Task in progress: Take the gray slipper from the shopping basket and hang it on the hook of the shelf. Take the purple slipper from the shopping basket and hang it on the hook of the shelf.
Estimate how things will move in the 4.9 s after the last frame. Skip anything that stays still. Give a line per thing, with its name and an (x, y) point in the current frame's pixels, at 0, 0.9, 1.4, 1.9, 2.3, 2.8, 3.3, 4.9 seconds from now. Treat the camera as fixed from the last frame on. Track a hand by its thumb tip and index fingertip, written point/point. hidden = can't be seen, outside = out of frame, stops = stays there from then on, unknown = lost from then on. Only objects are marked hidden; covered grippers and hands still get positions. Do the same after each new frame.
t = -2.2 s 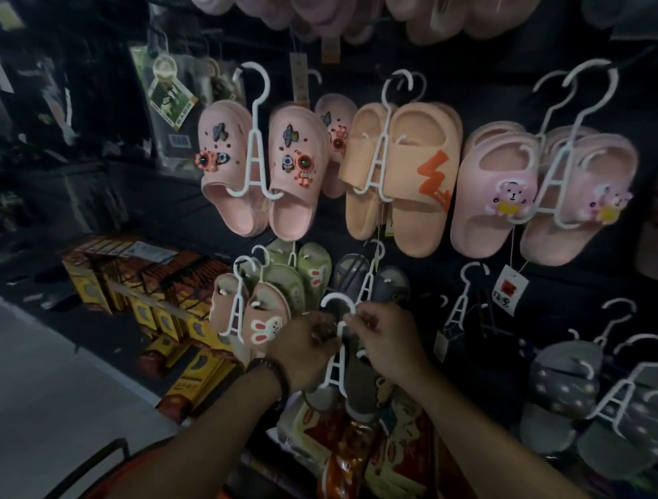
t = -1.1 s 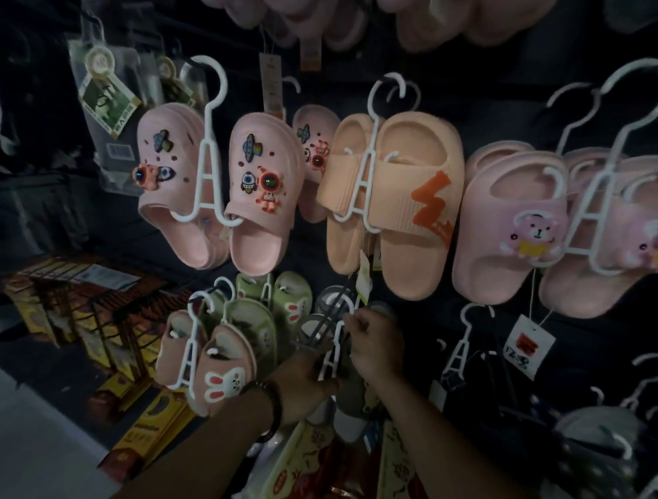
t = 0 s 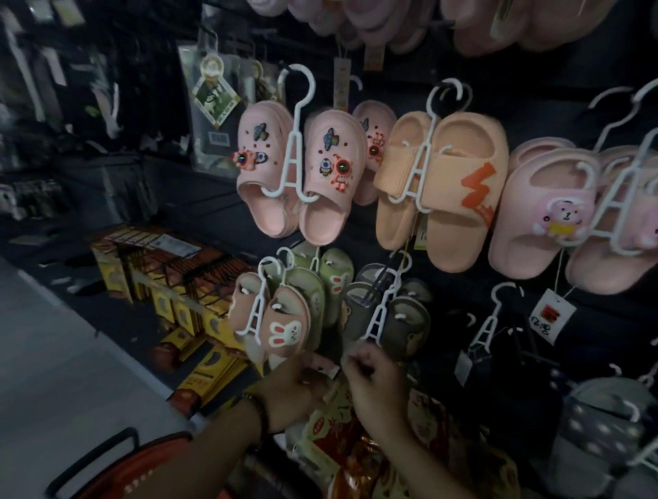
pair of purple slippers: hidden outside outside outside outside outside outside (253, 494)
left hand: (322, 383)/(331, 373) outside outside outside outside outside outside outside
right hand: (343, 359)/(345, 366) outside outside outside outside outside outside/(216, 481) (234, 438)/(228, 472)

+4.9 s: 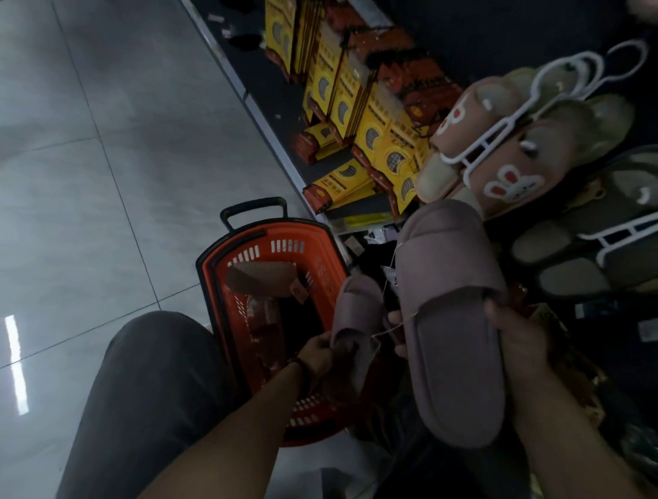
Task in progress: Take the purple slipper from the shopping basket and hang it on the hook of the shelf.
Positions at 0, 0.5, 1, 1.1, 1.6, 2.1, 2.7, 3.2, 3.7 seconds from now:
pair of purple slippers: (427, 321) (394, 336) hidden hidden hidden hidden (327, 372) (319, 350) (308, 326)
left hand: (349, 348)/(349, 340) (356, 343)/(356, 303) unknown
right hand: (476, 278)/(449, 303) (408, 308)/(398, 299) unknown

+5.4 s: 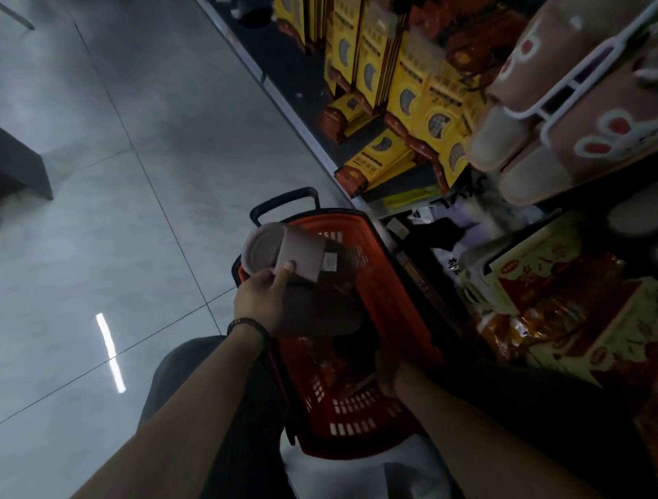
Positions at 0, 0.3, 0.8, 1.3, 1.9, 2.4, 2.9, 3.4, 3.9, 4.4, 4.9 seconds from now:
pair of purple slippers: (305, 280) (304, 271) (298, 272) (303, 289) (329, 327) (356, 385) (372, 388) (370, 345) (386, 359) (391, 366) (417, 393)
white plastic slipper hanger: hidden hidden hidden (378, 366) (406, 371) (400, 393) (414, 359) (412, 333) (397, 344) (430, 335) (410, 355)
left hand: (288, 260)/(287, 283) (283, 256)/(288, 272) (279, 252)/(284, 270) (280, 266)/(285, 286) (302, 288)/(308, 320) (321, 330)/(340, 326) (356, 338)/(370, 355) (320, 316)/(347, 326) (310, 332)/(363, 329) (318, 345)/(355, 331) (322, 383)/(396, 355)

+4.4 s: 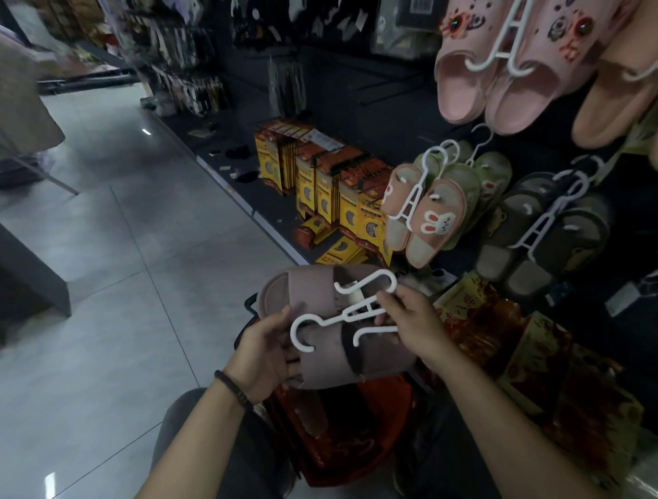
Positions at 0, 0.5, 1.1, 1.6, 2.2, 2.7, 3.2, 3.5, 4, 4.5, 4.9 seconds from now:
pair of purple slippers: (329, 324) (333, 318) (320, 294) (335, 289) (327, 292) (329, 296) (329, 295) (361, 283) (385, 300) (473, 321) (534, 345)
white plastic slipper hanger: (350, 314) (339, 320) (340, 294) (343, 291) (346, 280) (347, 285) (356, 285) (383, 272) (435, 296) (616, 341) outside
left hand: (292, 308)/(312, 315) (292, 304)/(328, 313) (344, 257)/(343, 258) (348, 256)/(356, 254) (357, 243)/(345, 239) (360, 232)/(345, 241) (377, 238)/(356, 245) (398, 224)/(378, 236) (460, 246)/(445, 252) (640, 274)/(606, 284) outside
right hand: (380, 293)/(378, 305) (366, 297)/(359, 301) (345, 309)/(327, 317) (340, 319)/(325, 321) (355, 318)/(340, 323) (373, 307)/(371, 317) (393, 296)/(392, 305) (414, 304)/(433, 296) (473, 324)/(482, 323) (649, 324)/outside outside

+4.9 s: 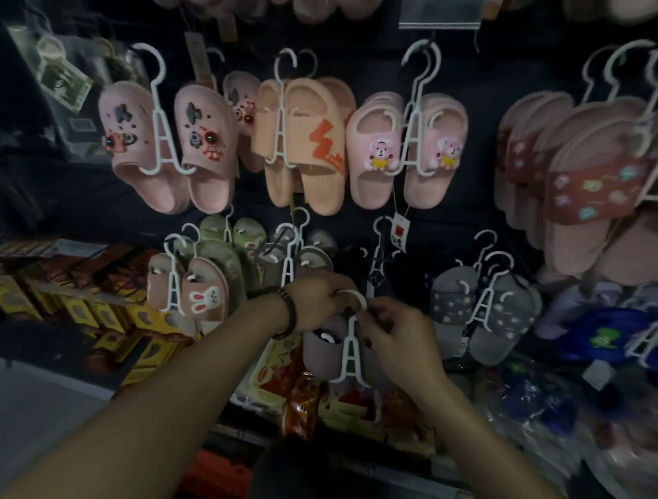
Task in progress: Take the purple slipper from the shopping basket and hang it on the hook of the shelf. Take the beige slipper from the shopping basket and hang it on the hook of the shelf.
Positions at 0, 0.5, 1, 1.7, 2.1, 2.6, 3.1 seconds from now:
pair of purple slippers: (347, 353) (371, 340) (382, 326) (381, 307) (372, 312) (398, 293) (398, 293)
white plastic slipper hanger: (351, 345) (374, 316) (379, 287) (379, 278) (372, 285) (370, 286) hidden
left hand: (356, 292)/(359, 306) (370, 266)/(368, 268) (361, 260)/(367, 250) (326, 288)/(332, 286) (324, 292)/(331, 291) (223, 349)/(226, 341) (60, 497)/(65, 491)
right hand: (361, 309)/(358, 317) (387, 277)/(386, 295) (393, 256)/(390, 267) (392, 245)/(387, 256) (388, 253)/(386, 258) (291, 350)/(291, 358) (174, 448)/(174, 448)

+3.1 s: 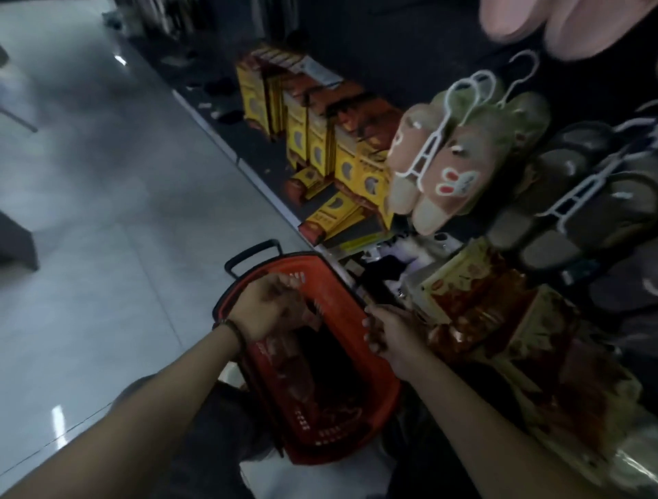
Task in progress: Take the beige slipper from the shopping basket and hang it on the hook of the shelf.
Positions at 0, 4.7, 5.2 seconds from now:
pair of beige slippers: (291, 355) (288, 313) (299, 332)
white plastic slipper hanger: hidden (336, 366) (368, 350)
left hand: (290, 296)/(293, 293) (280, 290)/(277, 294) (275, 306)/(281, 321)
right hand: (368, 311)/(365, 309) (350, 364)/(348, 368) (361, 310)/(353, 321)

